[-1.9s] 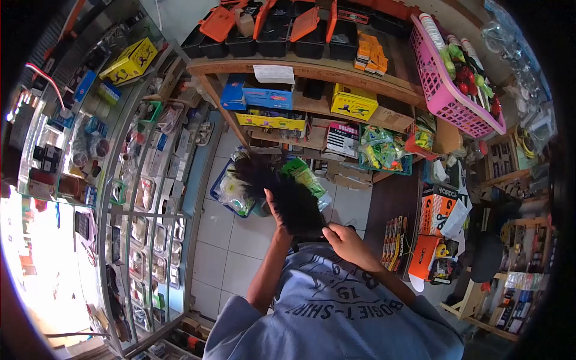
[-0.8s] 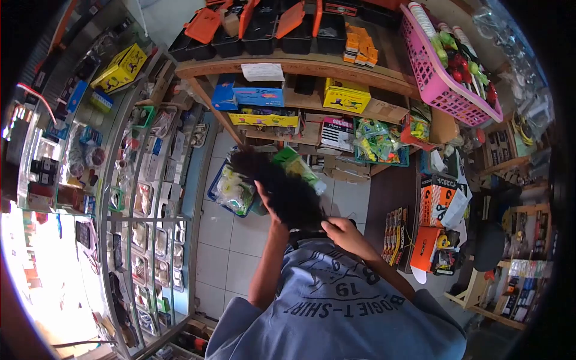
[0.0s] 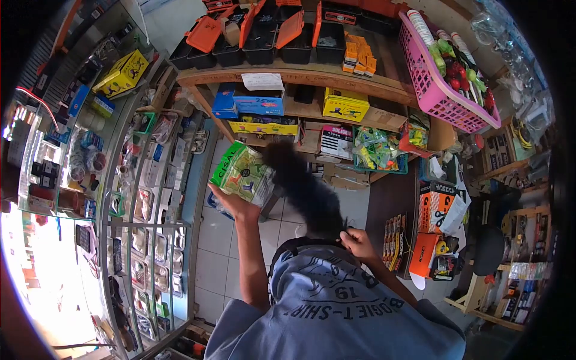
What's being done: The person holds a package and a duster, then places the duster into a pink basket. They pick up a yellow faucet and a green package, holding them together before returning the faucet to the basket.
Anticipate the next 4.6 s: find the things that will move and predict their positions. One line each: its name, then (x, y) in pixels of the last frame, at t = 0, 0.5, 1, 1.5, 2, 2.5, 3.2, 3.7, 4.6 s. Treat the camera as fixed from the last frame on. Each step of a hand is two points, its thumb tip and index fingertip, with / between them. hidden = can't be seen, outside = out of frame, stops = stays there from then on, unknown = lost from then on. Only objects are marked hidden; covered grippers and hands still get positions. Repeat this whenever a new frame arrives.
black feather duster: (306, 191) (297, 187) (281, 191) (279, 206) (279, 202) (288, 143) (267, 21) stops
green-topped plastic package: (245, 175) (251, 184) (247, 177) (288, 180) (287, 178) (282, 203) (278, 223) (328, 207) (429, 137)
left hand: (211, 184)/(236, 162) (232, 184)/(253, 166) (232, 189)/(250, 170) (241, 192)/(272, 177) (243, 195)/(270, 182) (244, 203)/(272, 187) (250, 222)/(275, 209) (324, 201)/(331, 203) (421, 131)/(421, 127)
right hand: (341, 235)/(348, 245) (339, 226)/(339, 238) (332, 226)/(333, 239) (325, 229)/(335, 240) (329, 227)/(333, 240) (334, 193)/(340, 202) (291, 144)/(285, 136) (344, 221)/(339, 219) (438, 154)/(433, 148)

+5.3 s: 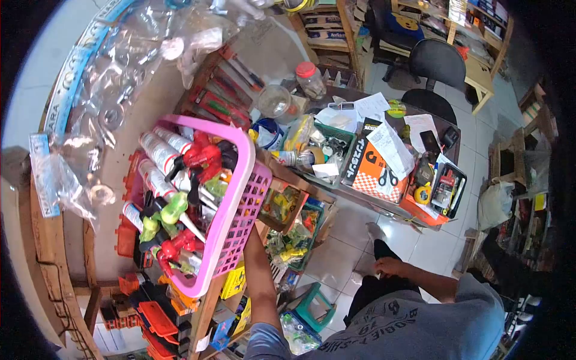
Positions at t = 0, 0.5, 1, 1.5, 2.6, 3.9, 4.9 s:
black feather duster: (148, 301) (148, 301) (148, 301) (157, 312) (269, 308) (361, 193) (329, 274)
left hand: (252, 186)/(247, 179) (255, 255)/(247, 253) outside outside (347, 300)/(347, 295) (296, 264)/(286, 262) (289, 279)/(280, 268)
right hand: (373, 268)/(371, 267) (359, 253)/(361, 257) (291, 345)/(297, 342) outside (316, 315)/(322, 307) (389, 230)/(390, 220) (381, 261)/(368, 255)

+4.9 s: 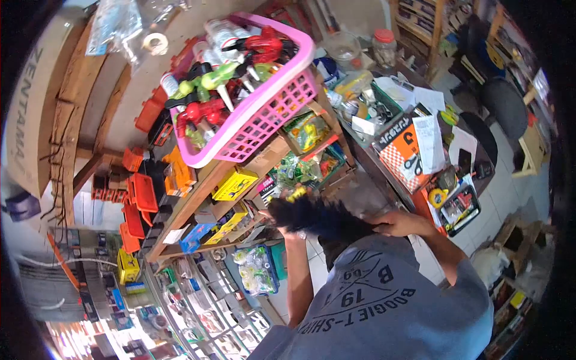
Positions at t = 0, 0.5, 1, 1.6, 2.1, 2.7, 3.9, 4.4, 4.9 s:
black feather duster: (321, 219) (326, 213) (320, 215) (315, 198) (317, 186) (312, 194) (304, 180) (314, 170) (303, 170)
yellow faucet in clear wrapping: (295, 195) (302, 227) (307, 199) (288, 214) (299, 208) (351, 234) (353, 236) (350, 244) (350, 247)
left hand: (284, 206)/(282, 188) (273, 209)/(294, 189) (307, 222)/(299, 205) (262, 215)/(279, 193) (305, 209)/(300, 199) (359, 251)/(361, 228) (362, 260)/(361, 231) (348, 273)/(358, 246) (326, 263)/(361, 247)
right hand: (376, 228)/(366, 216) (384, 232)/(372, 220) (379, 228)/(364, 216) (365, 224)/(356, 214) (367, 218)/(359, 210) (359, 232)/(369, 226) (355, 222)/(358, 214) (360, 230)/(353, 215) (357, 235)/(347, 224)

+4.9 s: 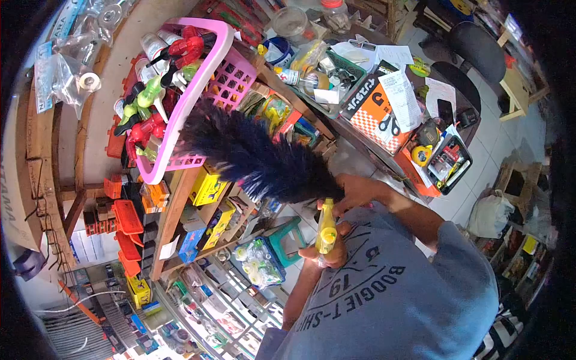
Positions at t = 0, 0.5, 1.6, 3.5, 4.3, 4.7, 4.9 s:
black feather duster: (263, 158) (279, 130) (261, 187) (231, 253) (151, 192) (161, 170) (156, 154)
yellow faucet in clear wrapping: (327, 229) (317, 209) (223, 211) (203, 237) (91, 179) (95, 181) (98, 180)
left hand: (302, 252)/(339, 227) (330, 224)/(328, 215) (222, 221)/(236, 218) (219, 265)/(211, 257) (126, 215)/(104, 204) (113, 203)/(109, 184) (103, 196)/(108, 178)
right hand: (333, 215)/(321, 205) (328, 197)/(329, 190) (328, 214)/(313, 199) (279, 236)/(280, 236) (194, 226)/(200, 225) (212, 228)/(218, 230) (222, 220)/(212, 208)

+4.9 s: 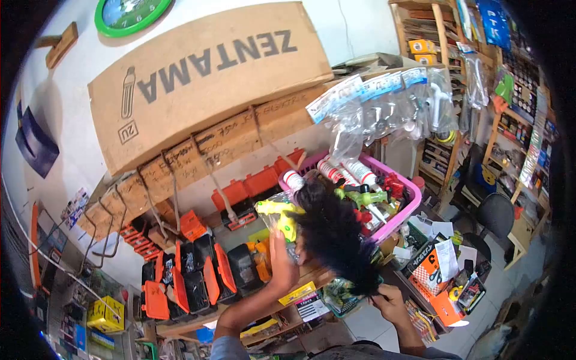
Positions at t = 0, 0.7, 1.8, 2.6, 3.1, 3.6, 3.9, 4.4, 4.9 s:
black feather duster: (335, 238) (338, 251) (337, 245) (352, 249) (358, 246) (357, 243) (380, 228) (375, 220) (373, 218)
yellow faucet in clear wrapping: (280, 217) (317, 195) (315, 187) (339, 194) (353, 197) (357, 200) (337, 207) stops
left hand: (282, 233)/(285, 223) (309, 230)/(308, 214) (299, 221)/(307, 210) (314, 221)/(323, 211) (329, 219)/(335, 211) (329, 227)/(335, 217) (318, 220)/(335, 217) (325, 219)/(335, 221) (324, 224)/(338, 220)
right hand: (373, 301)/(369, 291) (388, 293)/(384, 283) (382, 293)/(377, 283) (389, 301)/(388, 299) (390, 302)/(388, 296) (394, 297)/(392, 289) (398, 292)/(396, 280) (397, 285)/(396, 271) (399, 282)/(397, 271)

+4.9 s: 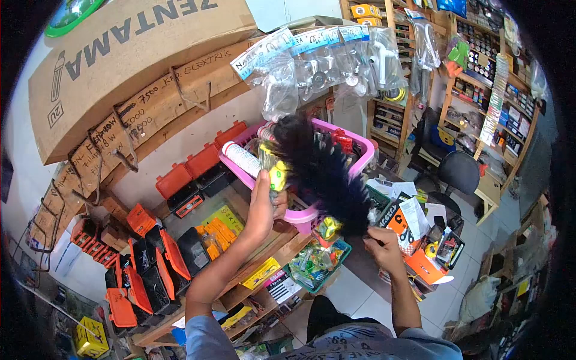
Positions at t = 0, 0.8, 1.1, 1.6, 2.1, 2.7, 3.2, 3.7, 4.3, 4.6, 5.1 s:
black feather duster: (322, 175) (313, 207) (316, 204) (330, 199) (385, 189) (358, 203) (318, 226) (316, 211) (313, 209) (329, 192) (329, 178)
yellow faucet in clear wrapping: (275, 169) (289, 154) (298, 151) (286, 190) (308, 177) (289, 178) (293, 166) (273, 153) (287, 148) (289, 169) (286, 178)
left hand: (265, 187)/(281, 181) (259, 180)/(280, 185) (265, 178)/(285, 181) (276, 191)/(286, 175) (286, 192)/(295, 173) (279, 198)/(287, 182) (282, 228)/(287, 205) (262, 183)/(273, 176) (276, 186)/(278, 177) (284, 187)/(282, 178) (283, 190)/(280, 179)
right hand: (367, 242)/(362, 230) (375, 254)/(369, 238) (377, 252)/(374, 236) (376, 258)/(380, 256) (387, 263)/(390, 268) (382, 276)/(381, 269) (376, 274)/(372, 258) (362, 276)/(361, 265) (358, 270)/(357, 255) (364, 263)/(363, 245) (372, 249)/(368, 231)

